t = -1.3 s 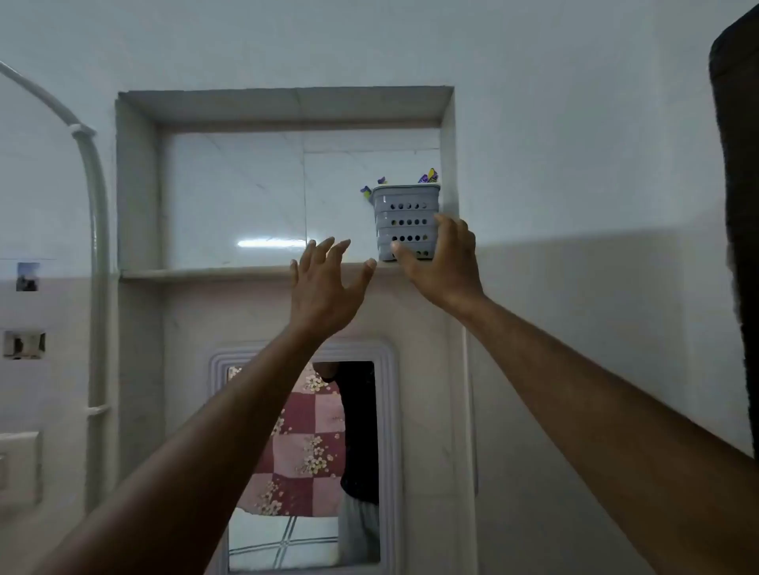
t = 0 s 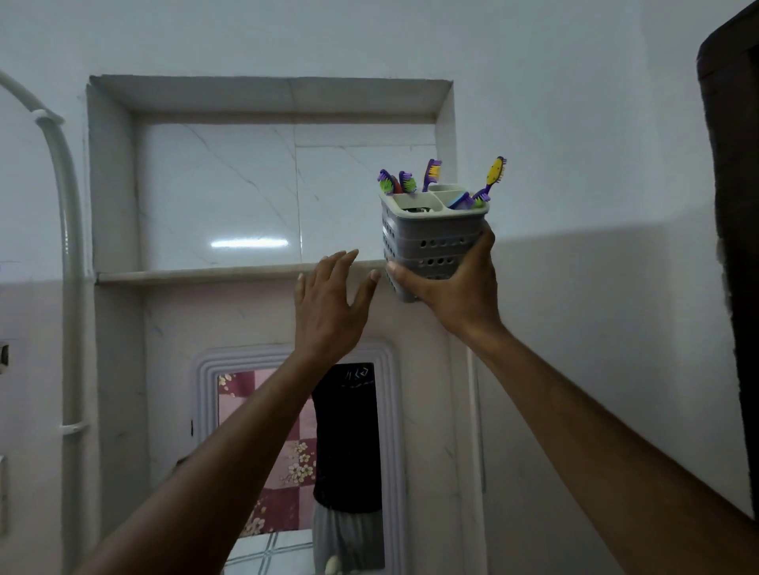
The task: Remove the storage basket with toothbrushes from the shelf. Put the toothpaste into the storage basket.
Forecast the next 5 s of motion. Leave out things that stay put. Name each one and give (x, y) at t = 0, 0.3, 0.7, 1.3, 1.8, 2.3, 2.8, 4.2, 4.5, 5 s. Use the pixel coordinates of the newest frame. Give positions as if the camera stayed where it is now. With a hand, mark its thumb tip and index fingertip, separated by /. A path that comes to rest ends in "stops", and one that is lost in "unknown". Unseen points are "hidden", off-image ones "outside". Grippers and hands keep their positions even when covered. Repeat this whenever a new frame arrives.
gray perforated toothbrush basket: (434, 243) (437, 358) (435, 563) outside outside outside outside outside stops
left hand: (371, 273)/(352, 251) (370, 363)/(355, 340) (358, 573)/(340, 545) outside outside outside outside outside outside outside
right hand: (389, 266)/(465, 214) (398, 387)/(467, 322) outside/(458, 526) outside outside outside outside outside stops

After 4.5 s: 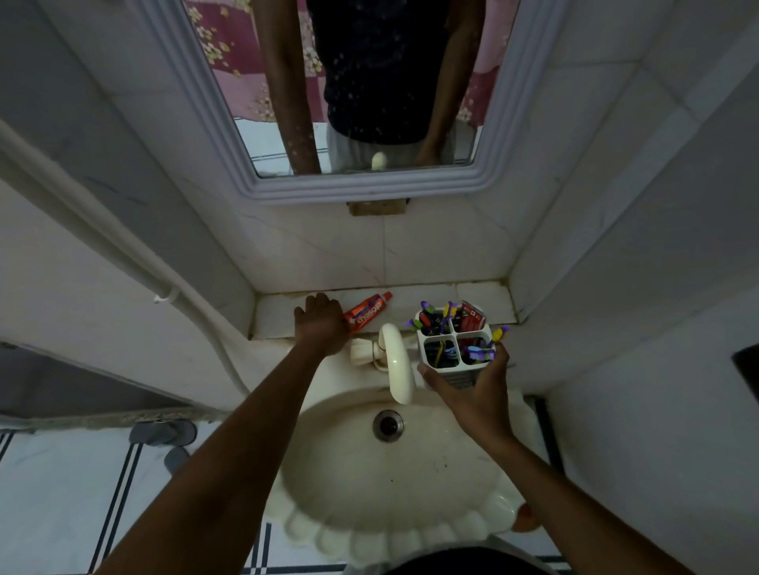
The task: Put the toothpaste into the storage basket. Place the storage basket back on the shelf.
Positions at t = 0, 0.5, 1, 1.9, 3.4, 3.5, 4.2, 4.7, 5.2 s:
red toothpaste tube with white cap: (470, 319) (477, 325) (479, 328) (496, 341) hidden hidden hidden hidden hidden
orange-red toothpaste tube with red cap: (362, 314) (352, 323) (356, 315) (450, 349) hidden hidden hidden hidden hidden
left hand: (350, 327)/(331, 313) (343, 344)/(324, 326) (347, 324)/(330, 319) (443, 317)/(444, 308) outside unknown

